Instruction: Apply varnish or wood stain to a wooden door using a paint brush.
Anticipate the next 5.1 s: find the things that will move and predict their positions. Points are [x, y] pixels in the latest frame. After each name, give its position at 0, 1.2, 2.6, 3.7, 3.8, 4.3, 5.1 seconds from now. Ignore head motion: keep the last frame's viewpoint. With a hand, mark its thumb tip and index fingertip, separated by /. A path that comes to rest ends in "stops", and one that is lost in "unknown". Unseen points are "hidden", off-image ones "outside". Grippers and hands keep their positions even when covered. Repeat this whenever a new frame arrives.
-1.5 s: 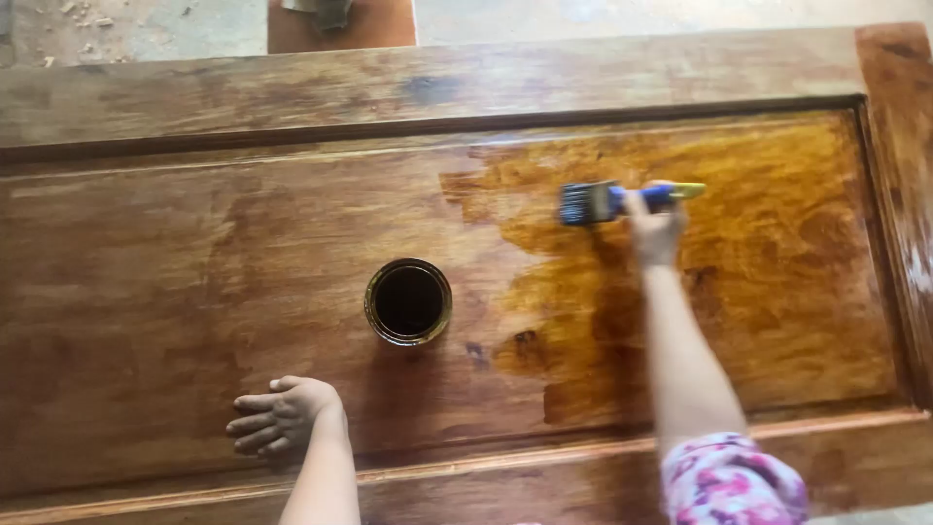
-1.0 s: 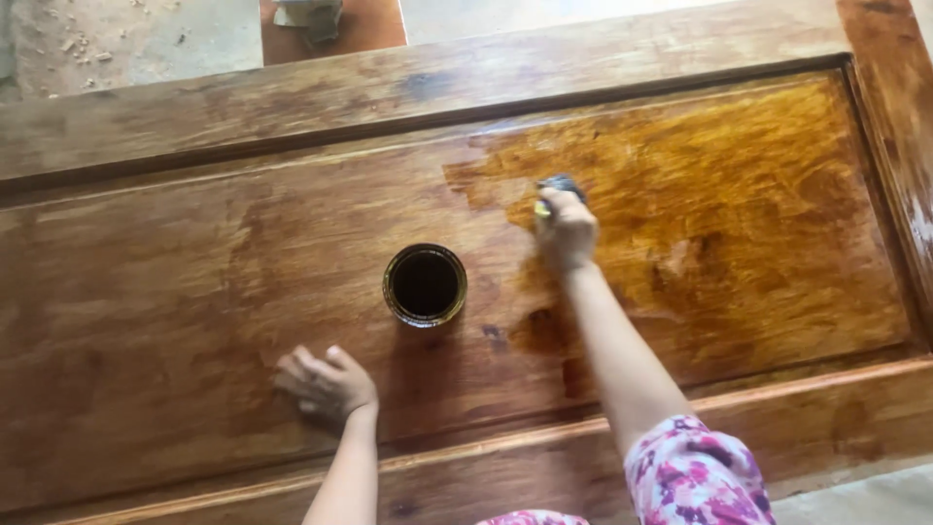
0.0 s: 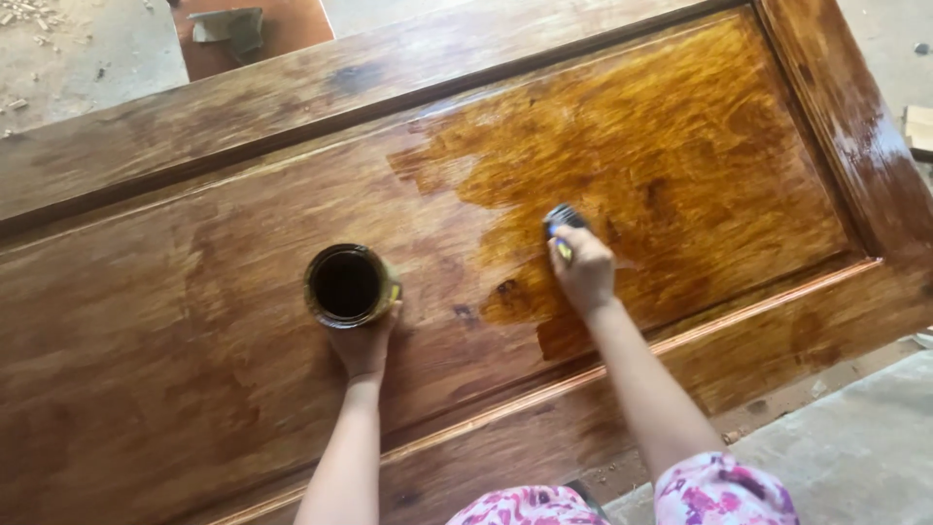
paint brush with blue and yellow handle: [563, 232] [505, 348] [623, 333] [534, 354] [454, 388] [540, 332] [454, 381]
open can of varnish: [351, 286] [313, 332] [292, 326] [292, 326] [292, 326] [292, 326] [314, 332]
left hand: [401, 306]/[340, 285] [332, 382]/[267, 362] [217, 389]/[176, 412] [215, 392]/[173, 414] [215, 393]/[173, 416] [214, 392]/[171, 414] [348, 374]/[291, 333]
right hand: [554, 240]/[558, 232] [508, 363]/[514, 354] [621, 339]/[628, 322] [534, 348]/[523, 340] [453, 384]/[452, 382] [547, 322]/[563, 320] [464, 371]/[467, 374]

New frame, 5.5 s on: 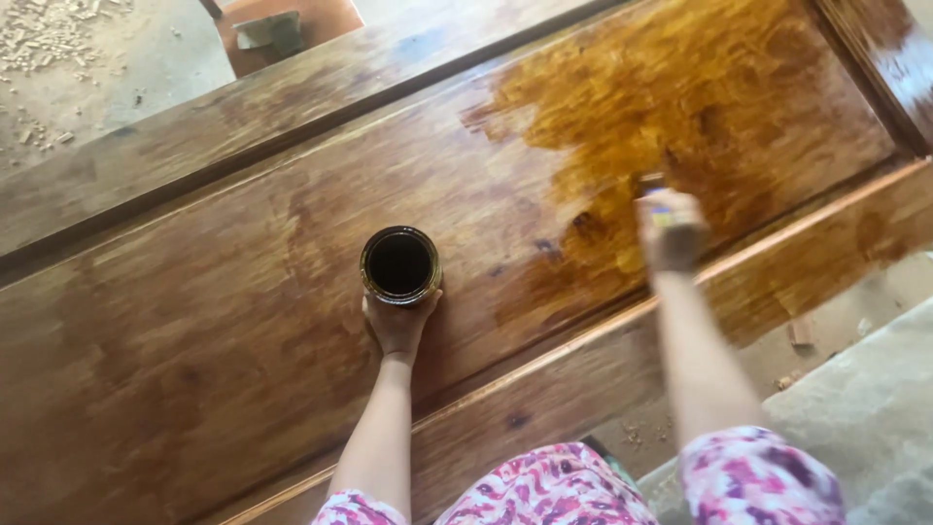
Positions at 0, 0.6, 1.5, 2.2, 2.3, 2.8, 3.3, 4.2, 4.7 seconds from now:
paint brush with blue and yellow handle: [656, 201] [639, 170] [535, 160] [529, 101] [556, 82] [644, 0] outside [415, 186] [391, 234]
open can of varnish: [401, 265] [400, 271] [402, 272] [404, 281] [404, 282] [407, 286] [409, 293] [412, 250] [409, 253]
left hand: [440, 294]/[385, 269] [444, 289]/[387, 268] [446, 285]/[395, 267] [447, 290]/[394, 268] [448, 292]/[393, 269] [451, 290]/[407, 264] [440, 293]/[405, 277] [442, 269]/[377, 246] [444, 277]/[371, 257]
right hand: [641, 204]/[645, 202] [646, 157]/[652, 159] [532, 158]/[535, 154] [527, 97]/[529, 92] [557, 67]/[560, 62] outside outside [406, 175]/[413, 168] [381, 242]/[388, 222]

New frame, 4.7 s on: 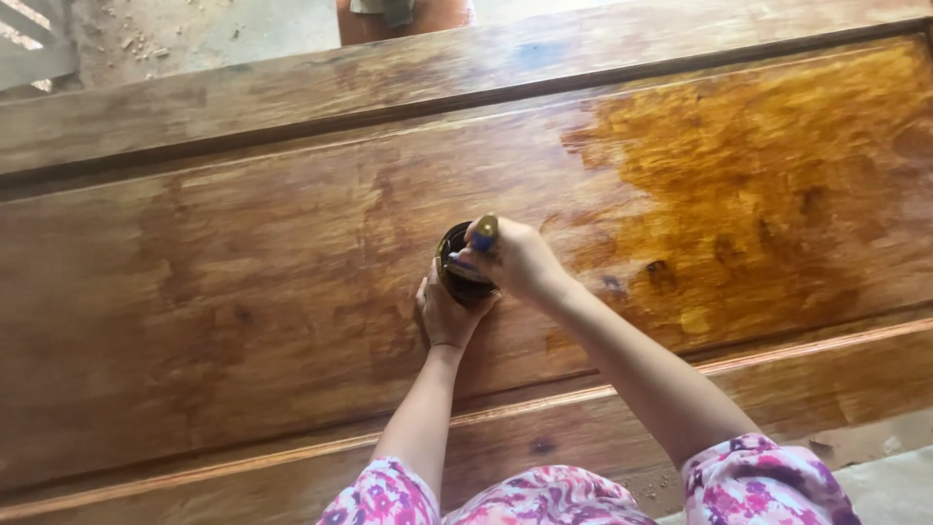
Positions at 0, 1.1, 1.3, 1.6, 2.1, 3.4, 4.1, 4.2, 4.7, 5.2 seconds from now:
paint brush with blue and yellow handle: [474, 251] [458, 271] [462, 263] [472, 240] [455, 226] [510, 254] [517, 259] [512, 252] [502, 224] [545, 221]
right hand: [462, 255]/[474, 238] [453, 281]/[457, 266] [457, 269]/[464, 253] [460, 242]/[475, 229] [450, 228]/[461, 217] [531, 245]/[532, 240] [525, 256]/[535, 249] [513, 248]/[525, 240] [480, 221]/[499, 214] [542, 209]/[555, 208]

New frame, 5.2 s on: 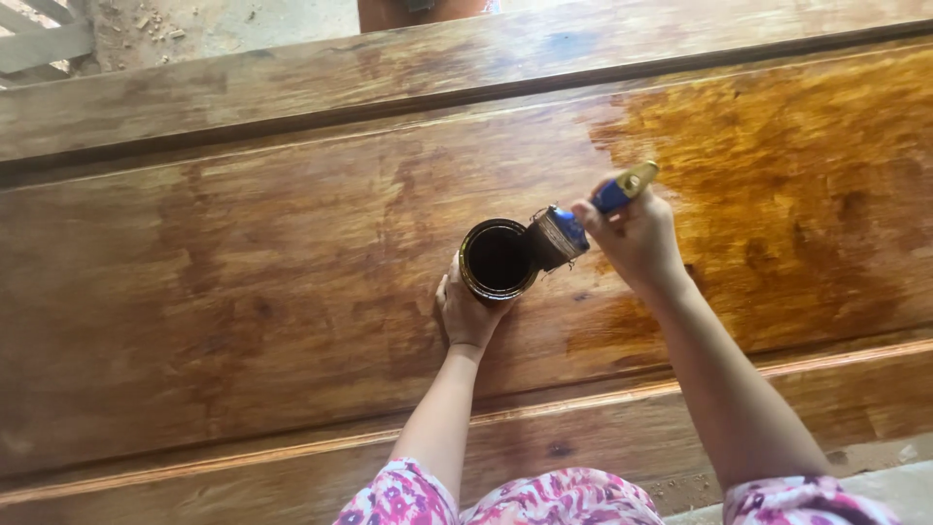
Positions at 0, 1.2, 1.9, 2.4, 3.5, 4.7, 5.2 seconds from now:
paint brush with blue and yellow handle: [580, 220] [590, 122] [490, 102] [659, 89] [678, 125] [590, 167] [599, 165]
open can of varnish: [499, 261] [452, 249] [452, 252] [451, 252] [453, 251] [401, 291] [399, 288]
left hand: [518, 289]/[465, 253] [458, 284]/[405, 243] [457, 281]/[404, 242] [455, 279]/[403, 242] [461, 287]/[409, 245] [439, 314]/[388, 280] [437, 312]/[392, 283]
right hand: [578, 207]/[592, 206] [595, 108]/[601, 111] [494, 100]/[489, 97] [671, 71]/[678, 73] [679, 111]/[687, 113] [579, 168]/[582, 171] [608, 153]/[612, 155]

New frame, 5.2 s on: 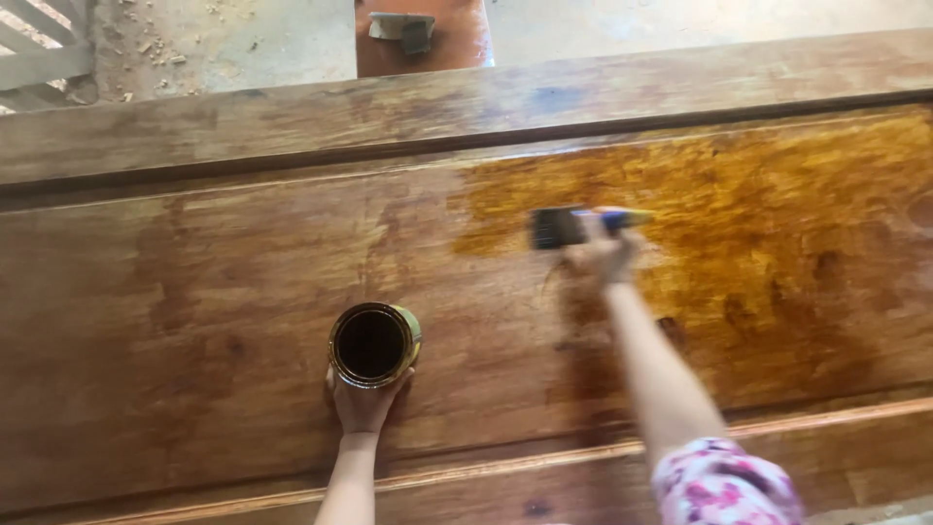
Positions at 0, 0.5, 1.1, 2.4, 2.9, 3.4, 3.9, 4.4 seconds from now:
paint brush with blue and yellow handle: [583, 225] [592, 195] [664, 247] [603, 266] [650, 247] [579, 261] [654, 299] [488, 326]
right hand: [592, 213]/[596, 216] [583, 196]/[584, 190] [671, 237]/[680, 240] [592, 265]/[597, 261] [658, 235]/[665, 237] [572, 260]/[575, 258] [663, 290]/[667, 293] [474, 332]/[476, 327]

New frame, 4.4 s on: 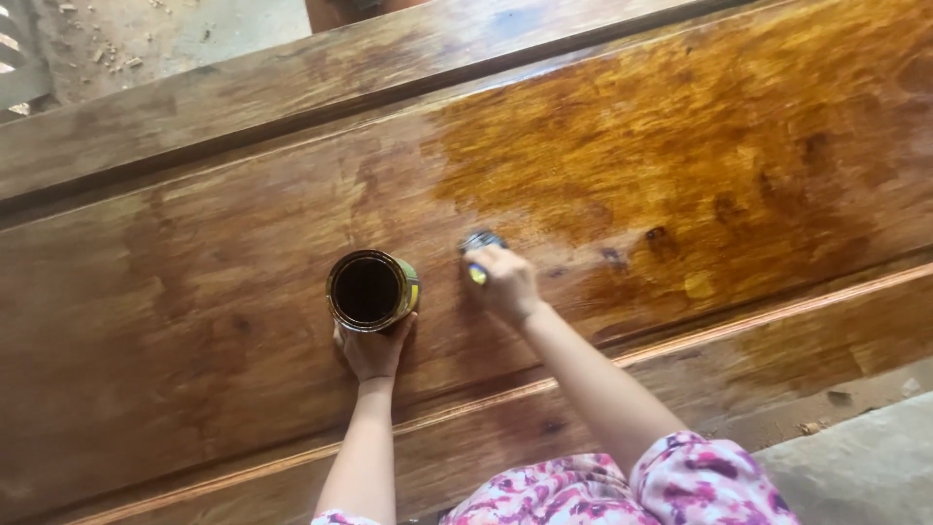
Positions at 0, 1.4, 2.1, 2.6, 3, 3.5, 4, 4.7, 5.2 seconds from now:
paint brush with blue and yellow handle: [481, 257] [678, 248] [564, 325] [602, 336] [595, 346] [647, 357] [665, 356] [522, 374] [722, 264]
left hand: [417, 316]/[361, 295] [411, 315]/[347, 292] [414, 329]/[342, 308] [430, 397]/[392, 374] [437, 398]/[401, 376] [433, 401]/[399, 381] [426, 403]/[394, 377] [417, 429]/[404, 391] [416, 432]/[405, 394]
right hand: [468, 265]/[469, 260] [682, 238]/[689, 241] [567, 323]/[571, 322] [593, 347]/[587, 339] [607, 328]/[594, 332] [641, 371]/[634, 360] [682, 361]/[673, 358] [523, 381]/[531, 376] [709, 262]/[715, 262]

